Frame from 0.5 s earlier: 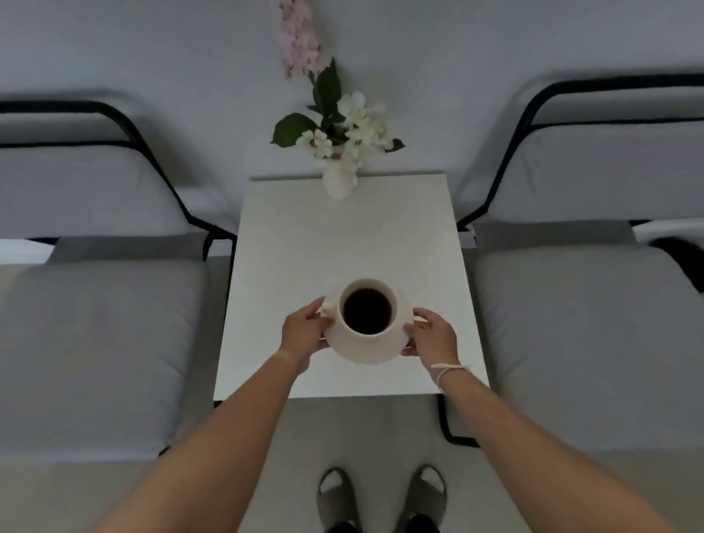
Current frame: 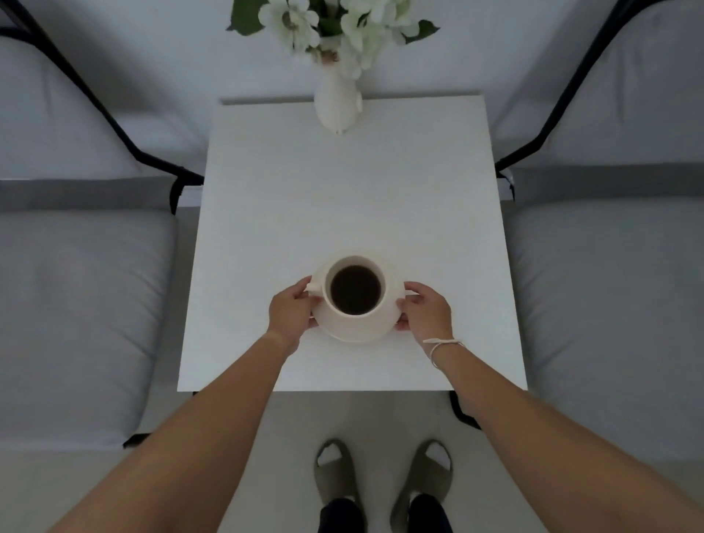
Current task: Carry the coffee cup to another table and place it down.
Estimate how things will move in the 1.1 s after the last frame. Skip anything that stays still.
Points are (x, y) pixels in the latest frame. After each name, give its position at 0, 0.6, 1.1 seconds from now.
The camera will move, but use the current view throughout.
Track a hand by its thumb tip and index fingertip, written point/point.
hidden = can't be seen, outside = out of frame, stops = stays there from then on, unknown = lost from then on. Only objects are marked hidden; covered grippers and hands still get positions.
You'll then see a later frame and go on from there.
left hand: (323, 298)/(323, 277) (318, 296)/(326, 279) (319, 293)/(332, 288)

